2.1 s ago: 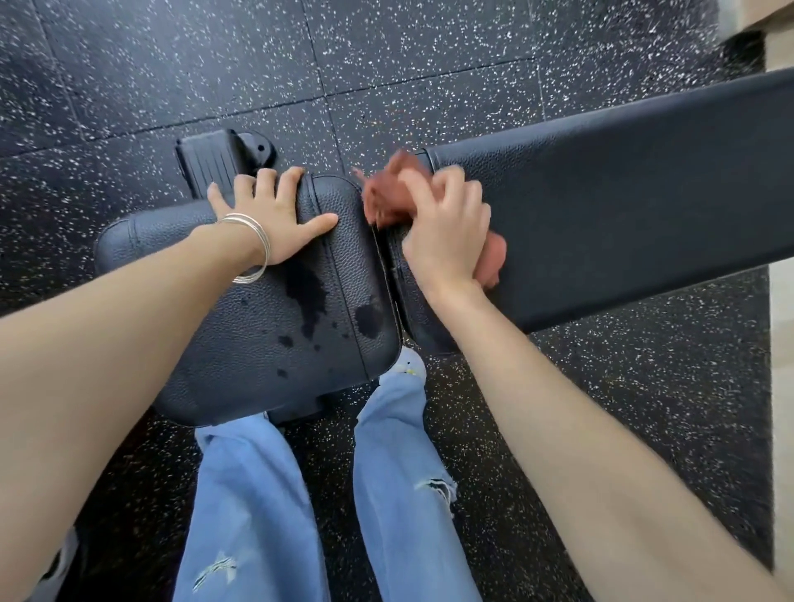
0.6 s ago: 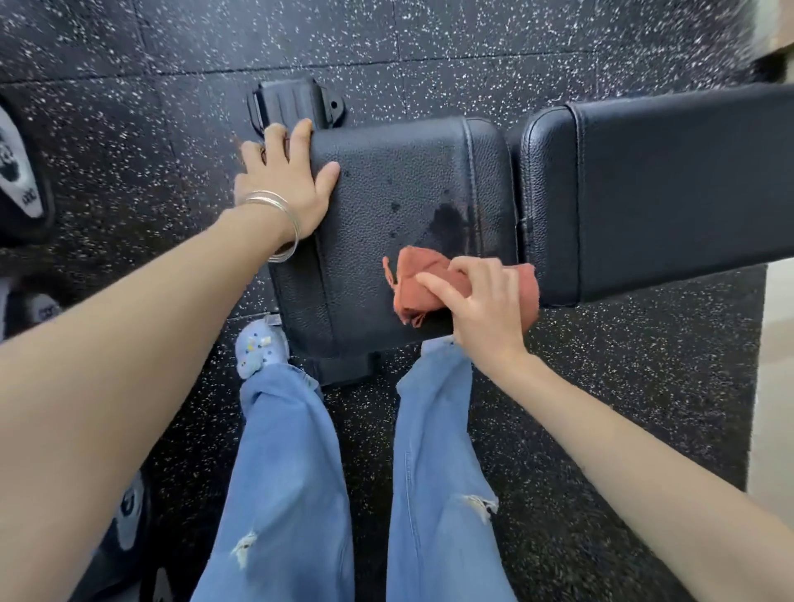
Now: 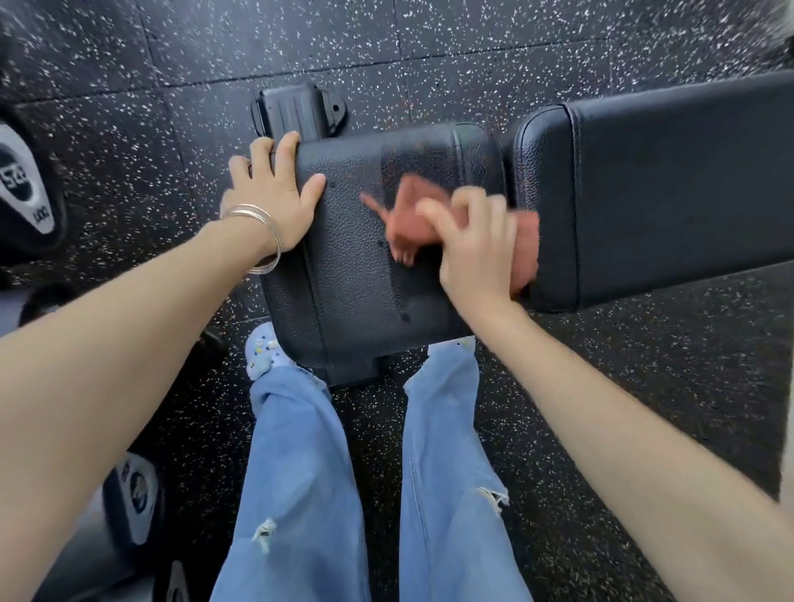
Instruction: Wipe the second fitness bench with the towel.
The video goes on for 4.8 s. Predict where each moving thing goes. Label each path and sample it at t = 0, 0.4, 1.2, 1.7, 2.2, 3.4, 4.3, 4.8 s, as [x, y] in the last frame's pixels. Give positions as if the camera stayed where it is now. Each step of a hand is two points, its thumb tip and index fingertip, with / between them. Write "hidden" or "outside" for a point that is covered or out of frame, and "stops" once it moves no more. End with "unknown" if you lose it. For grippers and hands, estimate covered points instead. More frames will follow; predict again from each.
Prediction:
reddish-brown towel: [457, 231] [449, 208] [408, 231] [351, 190] [357, 124] [303, 292] [323, 315] [390, 262]
left hand: [316, 173]/[287, 132] [316, 173]/[287, 133] [315, 188]/[289, 130] [275, 210]/[253, 140] [241, 214]/[245, 156] [196, 167]/[225, 109] [274, 160]/[277, 139] [292, 166]/[279, 131]
right hand: [464, 246]/[429, 211] [460, 216]/[427, 180] [403, 235]/[379, 202] [300, 201]/[324, 165] [296, 107]/[329, 84] [268, 291]/[267, 267] [279, 309]/[295, 291] [349, 250]/[375, 231]

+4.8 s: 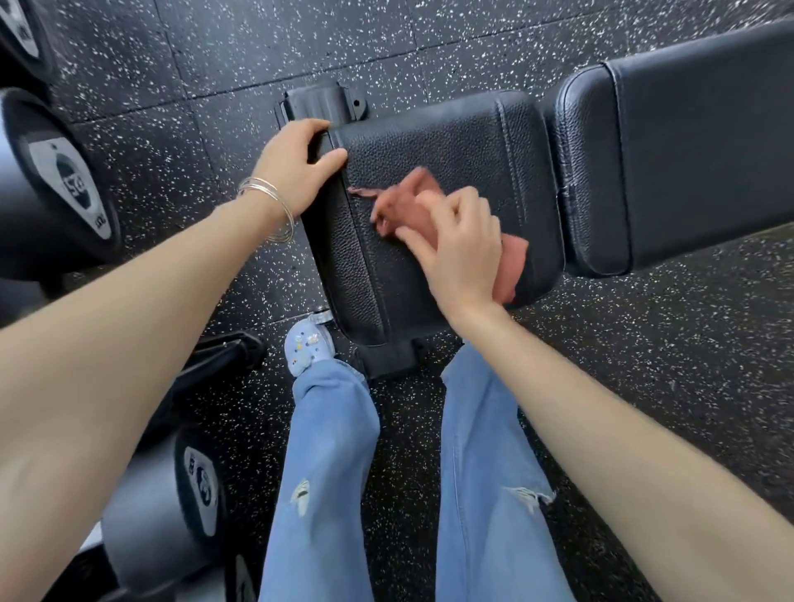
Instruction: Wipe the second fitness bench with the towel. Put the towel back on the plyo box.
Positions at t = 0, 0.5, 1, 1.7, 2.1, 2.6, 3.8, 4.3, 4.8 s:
reddish-brown towel: [444, 233] [427, 320] [424, 325] [436, 105] [497, 109] [519, 113] outside hidden hidden
left hand: [342, 147]/[324, 115] [341, 154]/[321, 120] [341, 156]/[327, 125] [372, 176]/[323, 124] [372, 178]/[334, 113] [369, 191]/[331, 121] [431, 166]/[367, 17] unknown
right hand: [403, 224]/[426, 205] [389, 327]/[400, 302] [384, 342]/[385, 329] [393, 88]/[412, 65] [449, 76]/[479, 69] [482, 73]/[510, 65] outside unknown

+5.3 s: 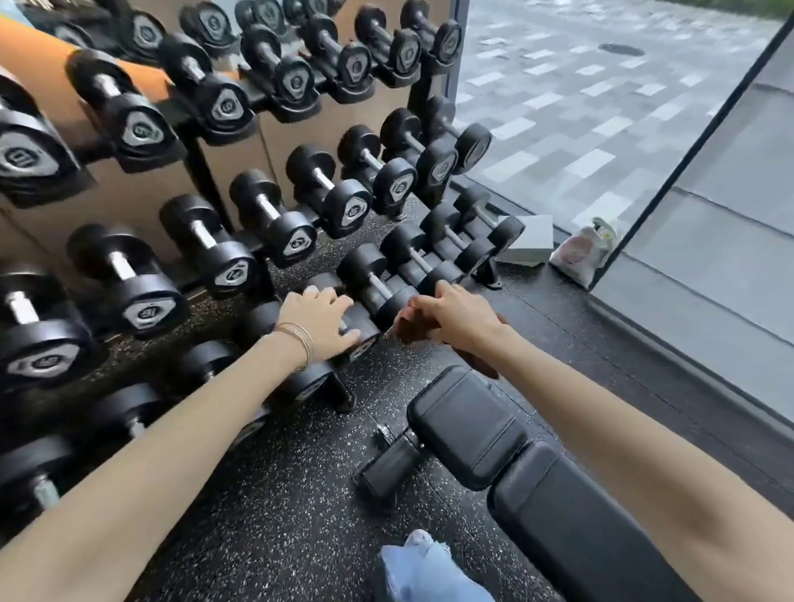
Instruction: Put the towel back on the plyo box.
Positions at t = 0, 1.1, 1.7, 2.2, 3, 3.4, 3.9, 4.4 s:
reddish-brown towel: [437, 328] [182, 488] outside outside outside outside outside outside
left hand: [361, 326]/[350, 298] outside/[55, 591] outside outside outside unknown
right hand: [430, 333]/[415, 301] [177, 503]/[116, 501] outside outside outside outside outside outside

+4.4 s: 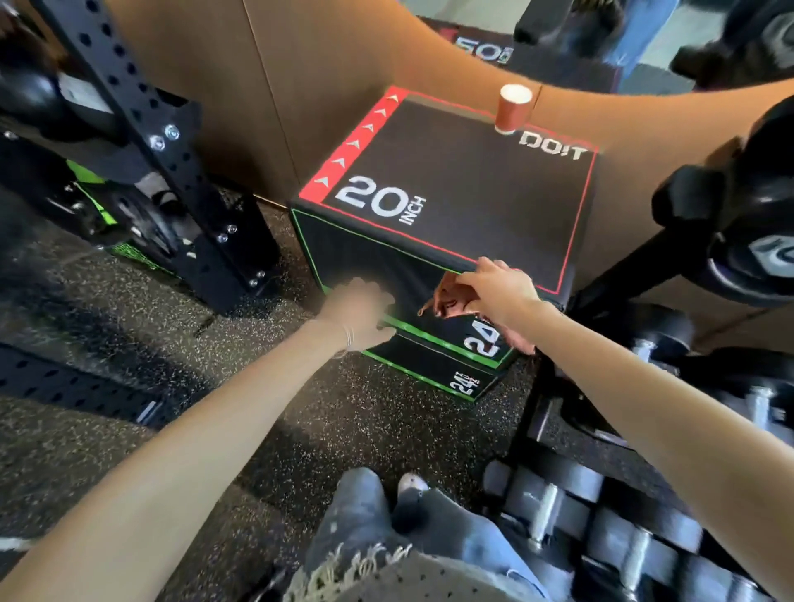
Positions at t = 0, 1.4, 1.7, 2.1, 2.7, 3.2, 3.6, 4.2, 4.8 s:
reddish-brown towel: [471, 303] [469, 231] [470, 225] [490, 199] [485, 183] [475, 210] [478, 213] [477, 223] [480, 216]
left hand: [396, 325]/[392, 293] [456, 200]/[459, 195] [446, 204]/[448, 203] [467, 183]/[480, 180] [445, 194]/[457, 188] [454, 220]/[467, 192] [474, 182]/[483, 170] [472, 186]/[475, 179] [466, 224]/[482, 199]
right hand: [462, 305]/[453, 277] [497, 220]/[502, 215] [503, 213]/[504, 213] [518, 192]/[510, 189] [507, 212]/[506, 202] [479, 230]/[492, 202] [505, 194]/[506, 183] [507, 204]/[510, 195] [494, 229]/[498, 206]

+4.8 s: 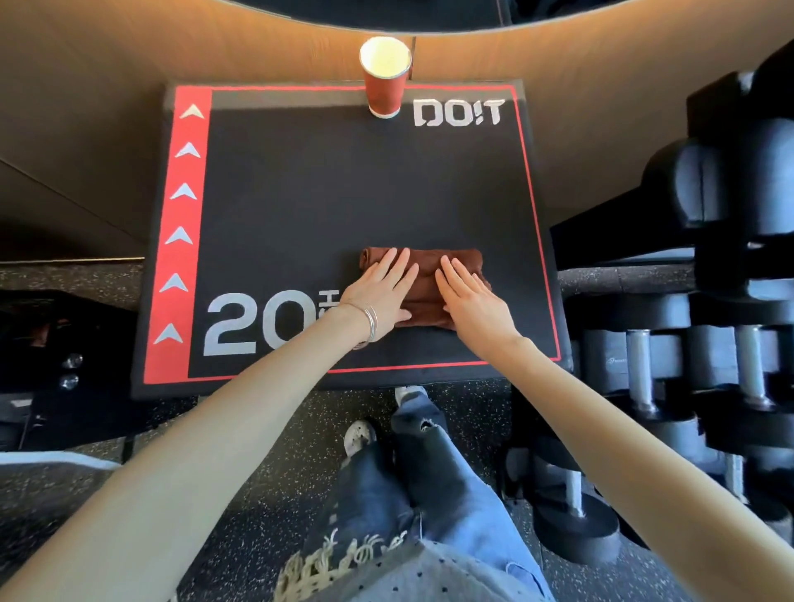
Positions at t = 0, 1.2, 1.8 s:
reddish-brown towel: [423, 287] [467, 182] [476, 114]
left hand: [411, 306]/[413, 257] [441, 193]/[450, 155] [444, 125]/[460, 88]
right hand: [449, 300]/[441, 263] [502, 186]/[491, 152] [506, 112]/[498, 92]

